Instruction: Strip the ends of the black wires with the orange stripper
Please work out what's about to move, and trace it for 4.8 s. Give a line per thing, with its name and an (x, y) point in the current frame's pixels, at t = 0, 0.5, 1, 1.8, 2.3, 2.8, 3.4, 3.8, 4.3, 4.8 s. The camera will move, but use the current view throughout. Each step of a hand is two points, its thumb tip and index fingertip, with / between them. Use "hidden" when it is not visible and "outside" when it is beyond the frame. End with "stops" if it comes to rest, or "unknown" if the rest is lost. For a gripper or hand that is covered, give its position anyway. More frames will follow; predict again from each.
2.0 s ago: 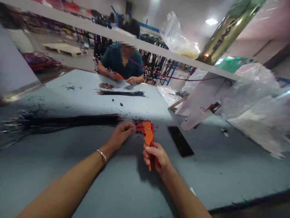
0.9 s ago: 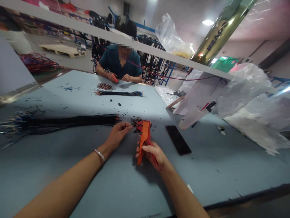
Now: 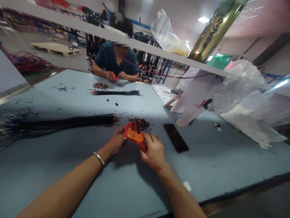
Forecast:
orange wire stripper: (136, 136) (137, 133) (138, 132) (144, 136) (143, 136) (143, 136) (144, 137) (143, 137) (144, 136) (150, 133)
left hand: (136, 135)/(134, 132) (135, 136)/(132, 137) (136, 133)/(131, 135) (130, 126)/(131, 126) (132, 126)/(131, 129) (132, 126)/(132, 128) (132, 126)/(132, 130) (132, 126)/(132, 130) (133, 127)/(132, 131) (131, 126)/(130, 129)
right hand: (142, 145)/(141, 133) (141, 143)/(141, 132) (141, 142)/(140, 137) (142, 146)/(137, 142) (142, 147)/(137, 143) (143, 149)/(137, 144) (141, 148)/(139, 145) (139, 148)/(140, 148) (139, 147)/(142, 149) (146, 142)/(144, 139)

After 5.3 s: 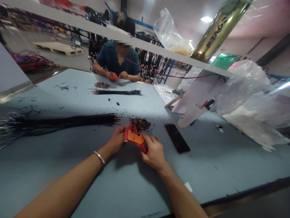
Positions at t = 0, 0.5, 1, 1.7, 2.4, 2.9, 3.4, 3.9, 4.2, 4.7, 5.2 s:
orange wire stripper: (136, 138) (138, 134) (139, 132) (146, 135) (145, 136) (145, 137) (145, 137) (153, 133) (152, 132) (136, 139) (138, 137)
left hand: (136, 133)/(135, 133) (137, 137)/(136, 136) (137, 134)/(134, 135) (133, 125)/(133, 128) (134, 127)/(134, 129) (134, 127)/(134, 129) (133, 127)/(133, 129) (132, 125)/(132, 128) (131, 125)/(131, 128) (136, 131)/(133, 133) (139, 138)/(137, 139)
right hand: (142, 148)/(140, 136) (143, 144)/(143, 132) (143, 141)/(142, 138) (145, 145)/(140, 141) (144, 148)/(139, 144) (143, 149)/(139, 145) (141, 148)/(142, 148) (148, 143)/(147, 144) (146, 142)/(145, 138) (141, 148)/(140, 137) (144, 146)/(142, 135)

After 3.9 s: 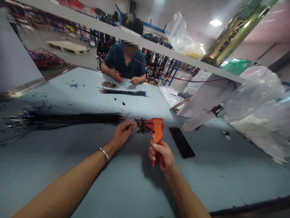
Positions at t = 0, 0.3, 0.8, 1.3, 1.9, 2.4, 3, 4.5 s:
orange wire stripper: (158, 135) (156, 134) (140, 139) (142, 137) (144, 135) (150, 137) stops
left hand: (137, 125)/(137, 128) (137, 125)/(136, 128) (141, 131)/(138, 134) (144, 138)/(142, 140) (142, 137)/(137, 140) (139, 128)/(138, 129) (140, 128)/(139, 130) (139, 128)/(137, 131)
right hand: (152, 144)/(152, 145) (151, 143)/(150, 139) (145, 149)/(144, 138) (147, 147)/(146, 136) (149, 146)/(147, 142) (147, 148)/(144, 143) (148, 149)/(144, 145) (149, 146)/(149, 148)

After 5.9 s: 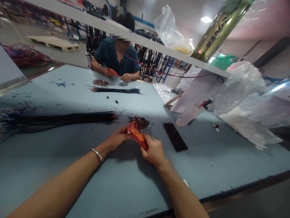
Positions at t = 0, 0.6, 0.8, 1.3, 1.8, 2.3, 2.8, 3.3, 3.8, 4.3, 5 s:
orange wire stripper: (137, 135) (151, 131) (152, 131) (146, 134) (143, 136) (143, 136) (144, 136) (144, 136) (144, 135) (144, 135) (149, 131)
left hand: (136, 137)/(135, 137) (129, 125)/(131, 125) (131, 126)/(132, 126) (129, 124)/(131, 124) (132, 126)/(133, 127) (133, 126)/(132, 129) (133, 125)/(133, 127) (132, 126)/(134, 128) (132, 126)/(134, 128) (132, 126)/(133, 128) (131, 123)/(130, 125)
right hand: (142, 145)/(141, 139) (150, 137)/(145, 135) (151, 136)/(147, 134) (146, 142)/(140, 139) (142, 147)/(136, 144) (143, 147)/(137, 145) (144, 146)/(138, 145) (142, 145)/(139, 145) (141, 144)/(142, 146) (140, 145)/(143, 148) (144, 142)/(144, 140)

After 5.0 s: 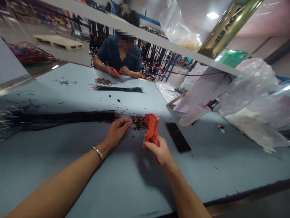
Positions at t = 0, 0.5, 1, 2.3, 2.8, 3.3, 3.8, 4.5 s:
orange wire stripper: (152, 131) (136, 139) (150, 133) (147, 135) (148, 135) (151, 133) (139, 135) (139, 134)
left hand: (133, 122)/(132, 125) (139, 132)/(137, 131) (134, 123)/(132, 126) (135, 125)/(133, 128) (135, 124)/(132, 128) (135, 123)/(132, 128) (140, 134)/(138, 133) (138, 134)/(132, 138)
right hand: (146, 142)/(147, 140) (144, 144)/(142, 134) (148, 144)/(143, 140) (143, 145)/(143, 146) (144, 143)/(147, 147) (146, 142)/(145, 140) (142, 143)/(143, 133) (145, 143)/(143, 134)

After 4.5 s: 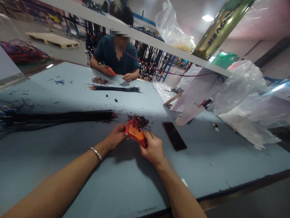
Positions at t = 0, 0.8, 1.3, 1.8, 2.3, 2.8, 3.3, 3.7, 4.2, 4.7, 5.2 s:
orange wire stripper: (136, 133) (145, 130) (147, 132) (143, 134) (144, 134) (142, 135) (144, 134) stops
left hand: (134, 133)/(129, 137) (135, 126)/(135, 128) (132, 122)/(131, 126) (131, 122)/(131, 124) (132, 123)/(129, 124) (133, 125)/(131, 125) (130, 123)/(130, 120) (131, 124)/(130, 120) (132, 124)/(131, 121) (133, 123)/(131, 124) (132, 124)/(132, 124)
right hand: (142, 142)/(140, 134) (142, 140)/(143, 137) (145, 140)/(141, 138) (141, 145)/(137, 142) (142, 144)/(137, 142) (141, 144)/(136, 143) (143, 144)/(138, 142) stops

